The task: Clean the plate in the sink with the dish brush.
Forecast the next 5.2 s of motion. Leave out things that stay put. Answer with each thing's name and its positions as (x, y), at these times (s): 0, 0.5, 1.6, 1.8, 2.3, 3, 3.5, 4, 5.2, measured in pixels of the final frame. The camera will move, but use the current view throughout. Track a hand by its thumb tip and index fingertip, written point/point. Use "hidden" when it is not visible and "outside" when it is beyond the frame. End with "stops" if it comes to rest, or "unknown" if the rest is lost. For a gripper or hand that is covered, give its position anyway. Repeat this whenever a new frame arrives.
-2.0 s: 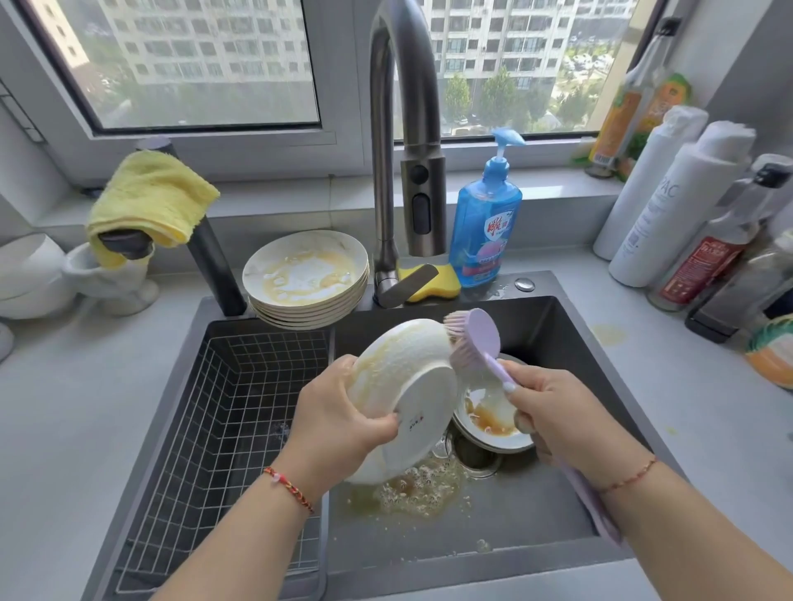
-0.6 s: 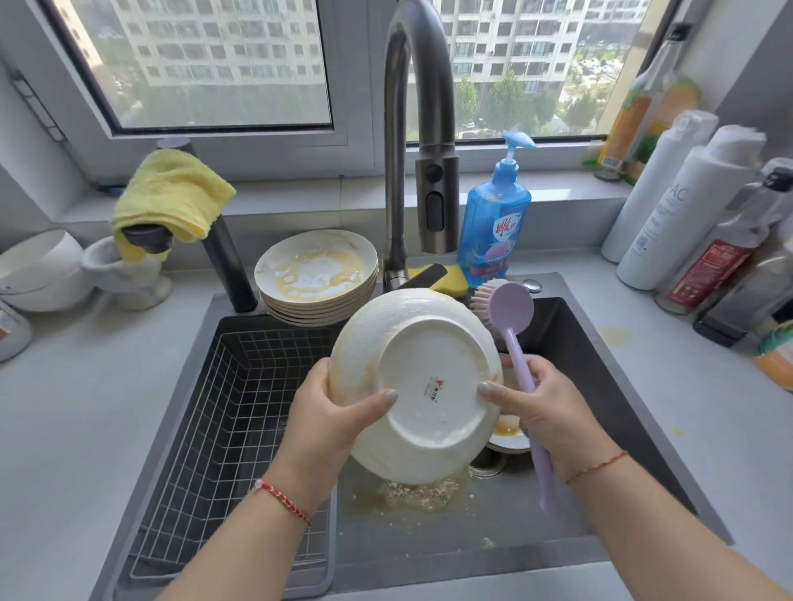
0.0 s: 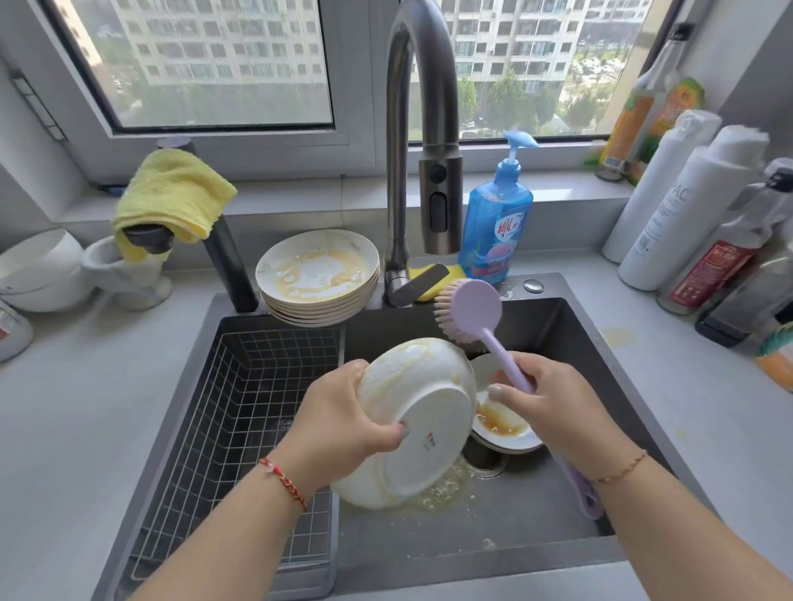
purple dish brush: (518, 380) (452, 414) (508, 399) (517, 389) (515, 370) (512, 389) (511, 408) (515, 402) (453, 450)
white plate with yellow smears: (406, 423) (402, 412) (409, 381) (416, 394) (421, 425) (403, 382) (395, 401) (392, 404) (373, 378)
left hand: (405, 429)/(382, 398) (400, 399)/(385, 382) (398, 384)/(369, 349) (398, 392)/(383, 359) (410, 413)/(402, 373) (405, 399)/(383, 367) (395, 411)/(374, 375) (390, 397)/(364, 363) (366, 371)/(350, 337)
right hand: (489, 388)/(488, 373) (443, 413)/(416, 363) (468, 383)/(477, 398) (465, 389)/(484, 385) (469, 400)/(471, 354) (506, 372)/(482, 340) (501, 389)/(472, 364) (500, 390)/(478, 348) (455, 449)/(423, 399)

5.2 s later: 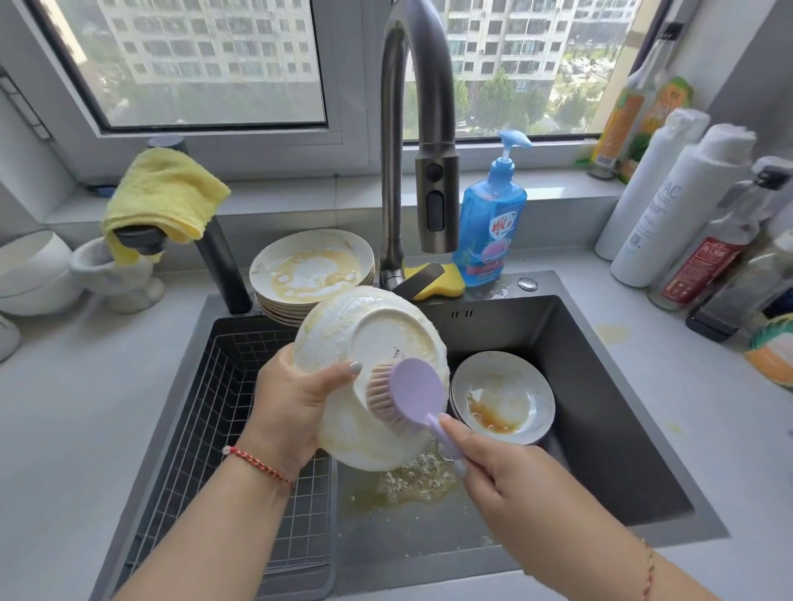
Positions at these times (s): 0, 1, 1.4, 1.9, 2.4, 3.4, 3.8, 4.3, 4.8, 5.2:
purple dish brush: (452, 449) (539, 398) (543, 413) (527, 415) (529, 412) (544, 411) (582, 431) (599, 448) (611, 461) (611, 458)
white plate with yellow smears: (370, 378) (434, 395) (435, 387) (424, 395) (318, 287) (308, 266) stops
white plate with brown sauce: (502, 397) (502, 397) (502, 397) (502, 397) (502, 397) (502, 397) (502, 397) (502, 397) (593, 322) (604, 309)
left hand: (364, 371)/(347, 337) (400, 457)/(402, 430) (451, 463)/(421, 441) (353, 402)/(385, 403) (274, 315)/(288, 302) (289, 285)/(299, 298) (368, 343)/(389, 354) (454, 408)/(452, 421) (475, 415)/(475, 424) (478, 408)/(486, 416)
right hand: (455, 447)/(421, 398) (511, 344)/(490, 380) (506, 383)/(491, 385) (494, 386)/(488, 395) (508, 366)/(491, 376) (522, 374)/(507, 381) (560, 393)/(543, 398) (576, 415)/(561, 419) (586, 430)/(574, 433) (584, 425)/(577, 432)

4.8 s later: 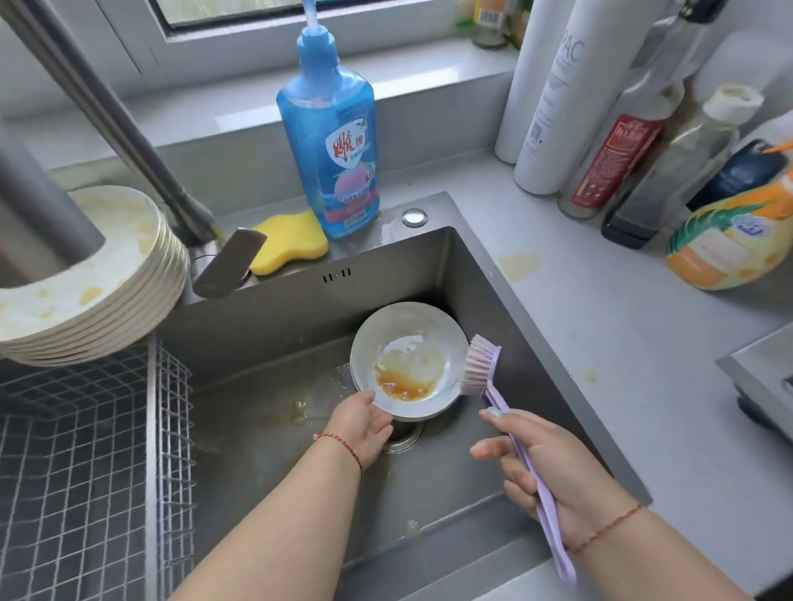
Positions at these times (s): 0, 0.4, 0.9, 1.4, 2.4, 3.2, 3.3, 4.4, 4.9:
purple dish brush: (519, 446) (520, 443) (522, 442) (458, 452) (391, 447) (298, 511) (295, 514) (423, 504) (319, 521)
white plate with brown sauce: (409, 359) (410, 355) (407, 351) (374, 412) (317, 468) (305, 458) (304, 458) (276, 455) (302, 476)
left hand: (376, 396)/(383, 400) (378, 387)/(392, 390) (379, 365)/(391, 371) (299, 404)/(329, 397) (208, 454)/(252, 437) (180, 449)/(243, 417) (177, 447)/(240, 414) (166, 435)/(209, 414) (181, 441)/(239, 425)
right hand: (487, 414)/(477, 415) (485, 407)/(480, 414) (503, 414)/(475, 412) (451, 445)/(435, 447) (367, 446)/(355, 426) (271, 492)/(231, 478) (264, 500)/(242, 489) (396, 511)/(379, 480) (280, 517)/(234, 503)

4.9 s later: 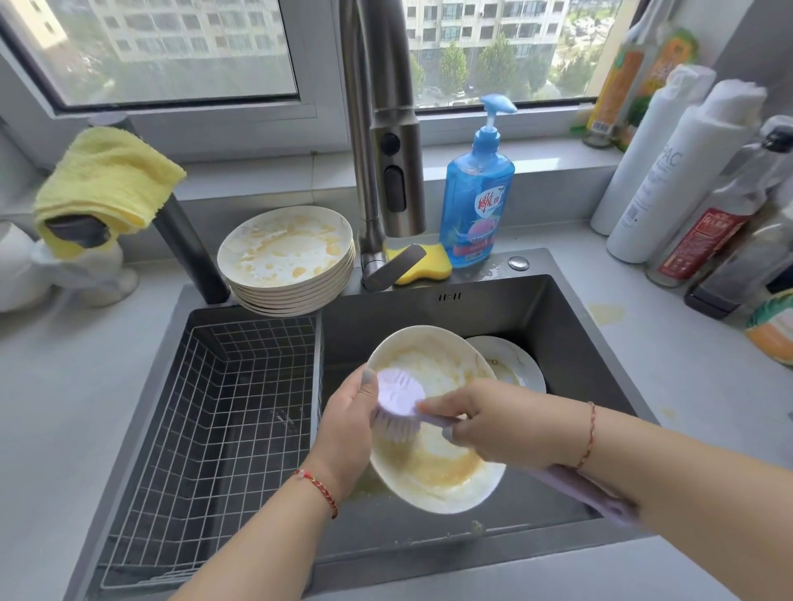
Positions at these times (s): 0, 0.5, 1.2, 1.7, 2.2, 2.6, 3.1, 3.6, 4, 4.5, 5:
purple dish brush: (465, 431) (537, 453) (525, 431) (528, 439) (527, 419) (524, 427) (495, 429) (411, 441) (435, 425) (494, 448) (502, 419)
white plate with brown sauce: (434, 419) (420, 398) (413, 392) (413, 397) (420, 400) (433, 408) (404, 407) (385, 415) (384, 414) (375, 393) (396, 393)
left hand: (373, 365)/(399, 371) (351, 359)/(378, 357) (352, 346)/(379, 343) (371, 355)/(382, 331) (328, 372)/(373, 373) (373, 383)/(361, 388) (393, 483)/(394, 441) (381, 407)/(364, 378) (379, 412)/(362, 381) (378, 409)/(348, 376) (375, 411)/(350, 359)
right hand: (442, 420)/(405, 411) (514, 444)/(492, 426) (501, 412)/(481, 398) (522, 429)/(488, 397) (488, 397)/(484, 410) (495, 415)/(484, 405) (461, 381)/(456, 400) (399, 432)/(370, 383) (424, 408)/(394, 358) (466, 427)/(465, 440) (447, 407)/(465, 405)

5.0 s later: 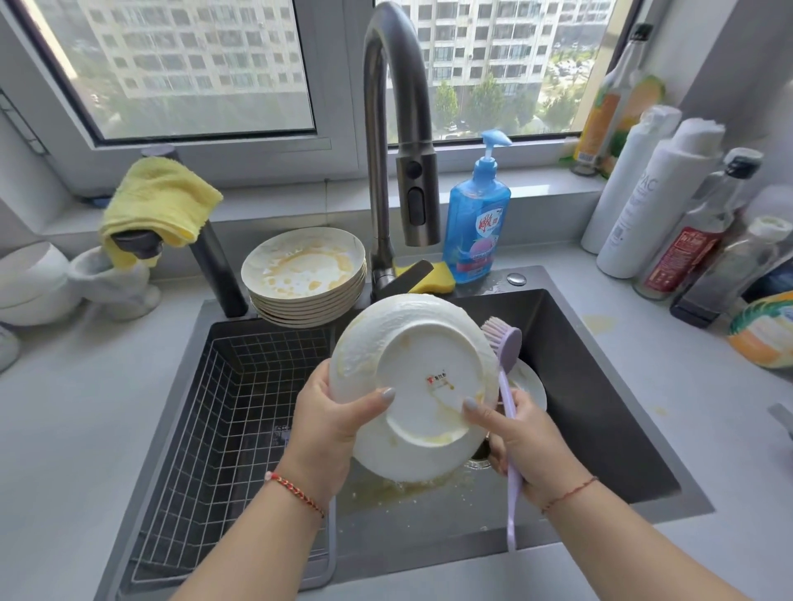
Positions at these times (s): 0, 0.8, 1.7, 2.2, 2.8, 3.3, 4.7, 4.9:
purple dish brush: (509, 411) (518, 368) (459, 389) (510, 395) (501, 409) (490, 410) (443, 399) (499, 392)
white plate with brown sauce: (414, 388) (405, 394) (399, 401) (391, 390) (381, 383) (392, 365) (390, 401) (386, 393)
left hand: (399, 399)/(371, 359) (402, 406)/(378, 378) (399, 403)/(378, 383) (390, 404)/(366, 378) (385, 400)/(355, 367) (388, 388)/(346, 345) (393, 394)/(365, 379) (392, 404)/(360, 387)
right hand: (461, 400)/(475, 402) (491, 353)/(483, 324) (447, 375)/(416, 340) (495, 366)/(474, 336) (489, 389)/(468, 371) (444, 389)/(465, 384) (432, 394)/(402, 347) (480, 369)/(458, 337)

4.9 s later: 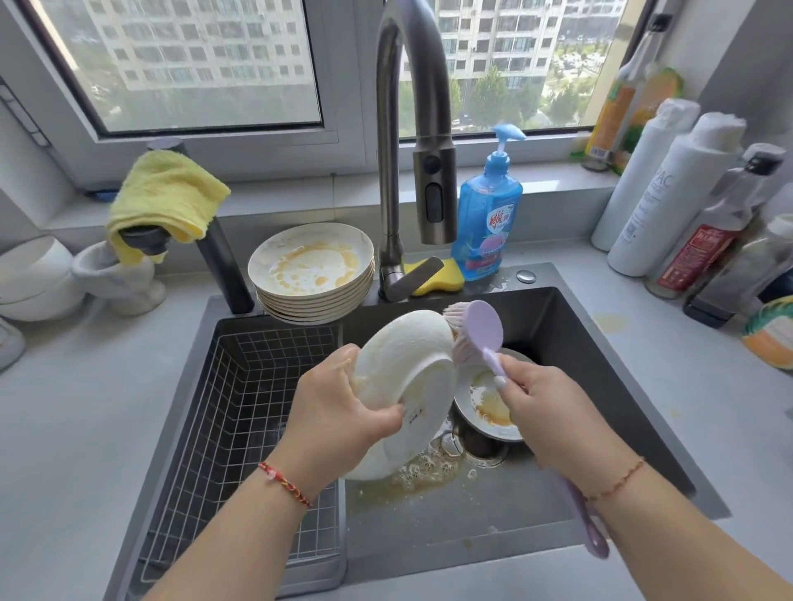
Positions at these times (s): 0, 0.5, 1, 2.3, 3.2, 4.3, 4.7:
purple dish brush: (514, 394) (508, 397) (500, 423) (508, 399) (499, 395) (473, 405) (472, 447)
white plate with brown sauce: (399, 394) (403, 392) (406, 365) (405, 390) (413, 397) (401, 385) (372, 367)
left hand: (405, 405)/(372, 388) (399, 406)/(373, 382) (403, 387)/(364, 338) (408, 404)/(385, 383) (418, 409)/(393, 383) (396, 379)/(379, 340) (374, 359)/(343, 327)
right hand: (495, 370)/(472, 337) (494, 375)/(464, 363) (459, 392)/(461, 402) (497, 371)/(462, 365) (480, 375)/(445, 344) (469, 398)/(438, 354) (468, 439)/(431, 406)

